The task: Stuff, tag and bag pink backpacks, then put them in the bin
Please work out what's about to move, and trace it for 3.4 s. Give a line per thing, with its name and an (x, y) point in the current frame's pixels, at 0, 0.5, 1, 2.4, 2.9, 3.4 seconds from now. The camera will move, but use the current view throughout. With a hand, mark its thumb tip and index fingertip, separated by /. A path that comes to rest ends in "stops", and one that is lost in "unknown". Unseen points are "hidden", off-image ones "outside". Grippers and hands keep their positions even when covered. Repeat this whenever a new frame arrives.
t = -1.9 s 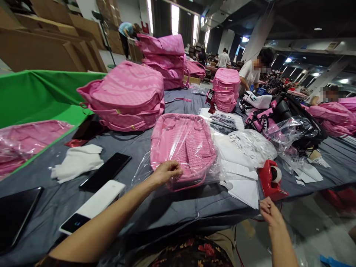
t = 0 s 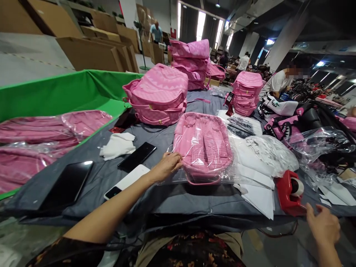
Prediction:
pink backpack in clear plastic bag: (202, 146) (204, 147) (204, 146) (204, 147) (210, 146) (4, 45)
left hand: (184, 164)/(180, 166) (183, 164)/(179, 166) (184, 164)/(179, 166) (181, 141)/(174, 144) (188, 154)/(187, 137) (83, 135)/(92, 136)
right hand: (307, 198)/(309, 202) (303, 200)/(304, 207) (296, 204)/(297, 217) (233, 168)/(234, 164) unknown

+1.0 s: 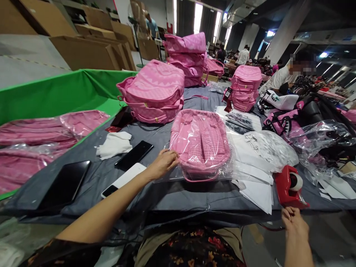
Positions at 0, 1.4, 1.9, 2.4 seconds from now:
pink backpack in clear plastic bag: (200, 143) (201, 144) (206, 143) outside
left hand: (180, 162)/(176, 164) (177, 139)/(170, 142) (184, 151)/(184, 135) (73, 135)/(84, 136)
right hand: (294, 199)/(296, 212) (230, 165)/(231, 161) unknown

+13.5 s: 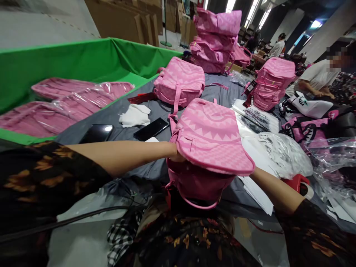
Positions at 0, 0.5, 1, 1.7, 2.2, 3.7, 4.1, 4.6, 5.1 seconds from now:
pink shark-pattern backpack: hidden hidden (209, 152) (216, 155) (213, 159) (214, 141) (219, 145) (220, 146) (212, 151)

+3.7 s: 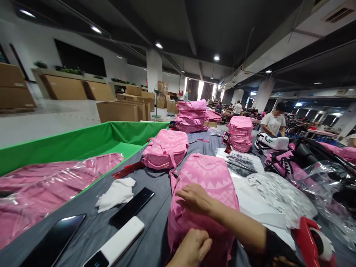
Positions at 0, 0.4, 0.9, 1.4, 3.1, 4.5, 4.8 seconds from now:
pink shark-pattern backpack: (204, 200) (209, 203) (211, 204) (204, 214) (205, 200) (200, 196) (188, 203)
left hand: (212, 239)/(210, 254) (225, 248)/(224, 258) (218, 248)/(221, 240) (213, 257)/(212, 257) (229, 264)/outside (156, 231)/(163, 224) (161, 254)/(158, 227)
right hand: (178, 203)/(179, 202) (229, 258)/(224, 243) (239, 256)/(231, 253) (239, 193)/(237, 196) outside (170, 251)/(173, 259) outside

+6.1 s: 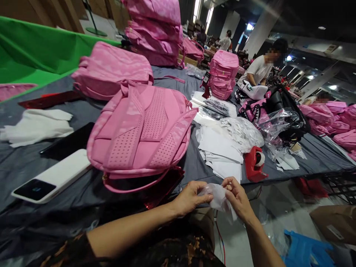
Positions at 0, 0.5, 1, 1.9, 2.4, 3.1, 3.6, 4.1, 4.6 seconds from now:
white tissue paper sheet: (220, 200) (202, 221) (206, 214) (199, 202) (187, 205) (178, 199) (179, 196) (168, 198) (169, 198)
black and red hang tag: (166, 188) (166, 188) (173, 199) (163, 215) (177, 206) (167, 204) (157, 211) (152, 210) hidden
left hand: (215, 199)/(210, 196) (167, 203)/(168, 185) (175, 205)/(178, 210) (170, 180)/(170, 188) (182, 188)/(183, 192) (170, 180)/(169, 173) unknown
right hand: (221, 196)/(220, 189) (191, 192)/(194, 197) (200, 186)/(198, 191) (199, 176)/(198, 178) (171, 167)/(179, 172) (170, 173)/(178, 174) (175, 165)/(176, 166) (170, 178)/(166, 175) (175, 181)/(167, 173)

